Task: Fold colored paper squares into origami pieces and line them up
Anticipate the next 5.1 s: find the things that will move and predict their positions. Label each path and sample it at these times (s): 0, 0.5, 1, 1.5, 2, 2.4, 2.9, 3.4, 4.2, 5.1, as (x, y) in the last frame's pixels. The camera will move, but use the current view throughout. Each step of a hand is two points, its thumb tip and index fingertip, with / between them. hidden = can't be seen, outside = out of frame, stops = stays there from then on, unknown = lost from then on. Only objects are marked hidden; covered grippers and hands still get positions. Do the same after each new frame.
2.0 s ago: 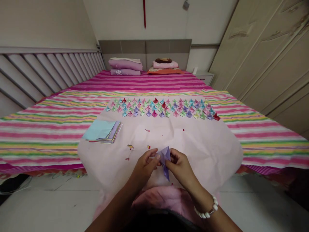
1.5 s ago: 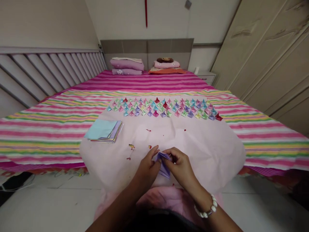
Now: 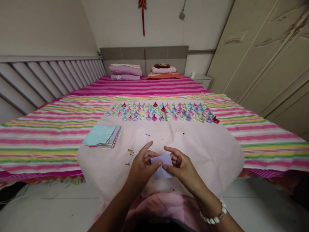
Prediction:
purple origami paper: (162, 166) (163, 155) (165, 157) (165, 157) (164, 160) (164, 162) (163, 161) (162, 160) (161, 159) (164, 160)
left hand: (162, 162)/(157, 146) (162, 159)/(162, 158) (160, 159)/(157, 146) (162, 163)/(164, 160) (167, 176)/(165, 166) (165, 170)/(163, 158) (164, 172)/(159, 152) (163, 164)/(165, 165) (160, 157)/(159, 165) (162, 167)/(160, 162)
right hand: (162, 164)/(164, 148) (165, 159)/(165, 158) (165, 162)/(167, 163) (164, 165)/(166, 165) (167, 167)/(167, 166) (165, 168)/(167, 166) (166, 168)/(167, 167) (165, 167)/(164, 164) stops

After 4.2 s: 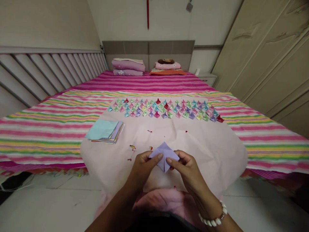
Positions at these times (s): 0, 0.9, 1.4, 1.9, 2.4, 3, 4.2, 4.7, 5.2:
purple origami paper: (164, 156) (167, 156) (165, 158) (164, 158) (163, 168) (165, 159) (164, 158) (165, 161) (163, 155)
left hand: (163, 154)/(162, 161) (166, 164)/(163, 159) (164, 163)/(164, 156) (162, 161)/(163, 157) (162, 154)/(161, 160) (162, 157)/(162, 165) (165, 160)/(167, 155) (163, 160)/(166, 152) (164, 155)/(158, 143)
right hand: (167, 159)/(169, 161) (167, 159)/(168, 162) (168, 163)/(168, 150) (167, 160)/(165, 161) (165, 163)/(169, 169) (170, 154)/(171, 163) (167, 157)/(163, 159) (172, 160)/(167, 157) (163, 157)/(165, 158)

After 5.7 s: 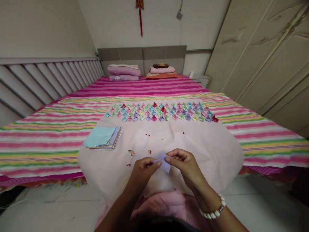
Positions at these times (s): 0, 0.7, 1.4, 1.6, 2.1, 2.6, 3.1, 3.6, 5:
purple origami paper: (163, 162) (170, 158) (170, 156) (168, 157) (166, 158) (166, 157) (165, 157) stops
left hand: (161, 162)/(161, 166) (167, 169)/(166, 169) (166, 170)/(163, 161) (163, 166)/(159, 156) (162, 163)/(157, 158) (160, 165)/(163, 163) (156, 156)/(158, 160) (161, 160)/(160, 165) (153, 160)/(155, 160)
right hand: (165, 158)/(167, 157) (171, 151)/(173, 155) (170, 149)/(172, 152) (168, 149)/(171, 152) (167, 149)/(169, 153) (168, 149)/(170, 152) (167, 149)/(169, 152) (166, 150)/(169, 154) (166, 151)/(166, 155)

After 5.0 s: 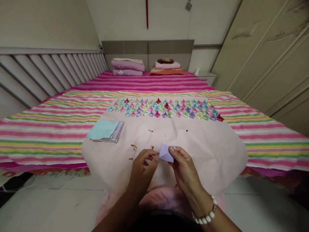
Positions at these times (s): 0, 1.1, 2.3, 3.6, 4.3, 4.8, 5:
purple origami paper: (166, 153) (163, 157) (162, 159) (159, 155) (164, 161) (161, 156) (162, 158)
left hand: (156, 155)/(158, 155) (161, 159)/(158, 154) (162, 163)/(163, 157) (162, 158)/(161, 164) (161, 161)/(160, 163) (162, 158)/(162, 149) (161, 158)/(164, 152)
right hand: (169, 147)/(169, 150) (165, 162)/(166, 154) (163, 162)/(163, 157) (164, 157)/(166, 161) (163, 161)/(164, 162) (165, 157)/(162, 157) (165, 157)/(162, 156)

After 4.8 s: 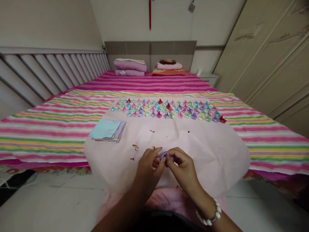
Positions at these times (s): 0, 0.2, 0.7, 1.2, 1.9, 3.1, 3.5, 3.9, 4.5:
left hand: (164, 159)/(164, 150) (163, 159)/(166, 153) (167, 161)/(166, 154) (166, 155)/(165, 155) (164, 150)/(162, 156) (162, 158)/(163, 157) (165, 160)/(161, 159) (163, 158)/(163, 157) (162, 159)/(165, 154)
right hand: (167, 157)/(164, 158) (167, 157)/(164, 157) (170, 157)/(166, 152) (164, 160)/(165, 159) (161, 162)/(162, 159) (168, 160)/(168, 158) (166, 161)/(165, 158) (164, 160)/(166, 154) (164, 159)/(164, 153)

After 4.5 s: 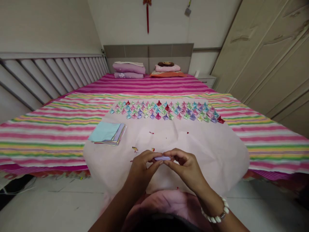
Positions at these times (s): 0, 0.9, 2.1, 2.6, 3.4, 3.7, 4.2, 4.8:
purple origami paper: (163, 159) (164, 159) (165, 149) (163, 141) (159, 139) (157, 136) stops
left hand: (162, 161)/(164, 156) (161, 160)/(162, 162) (161, 152)/(163, 147) (161, 141)/(160, 139) (157, 136)/(159, 137) (155, 132)/(155, 134) (156, 133)/(155, 132) (152, 136)/(154, 134)
right hand: (164, 161)/(163, 155) (163, 159)/(161, 160) (168, 147)/(169, 150) (165, 142)/(166, 138) (162, 134)/(162, 138) (162, 133)/(162, 135) (161, 133)/(161, 135) (161, 134)/(160, 136)

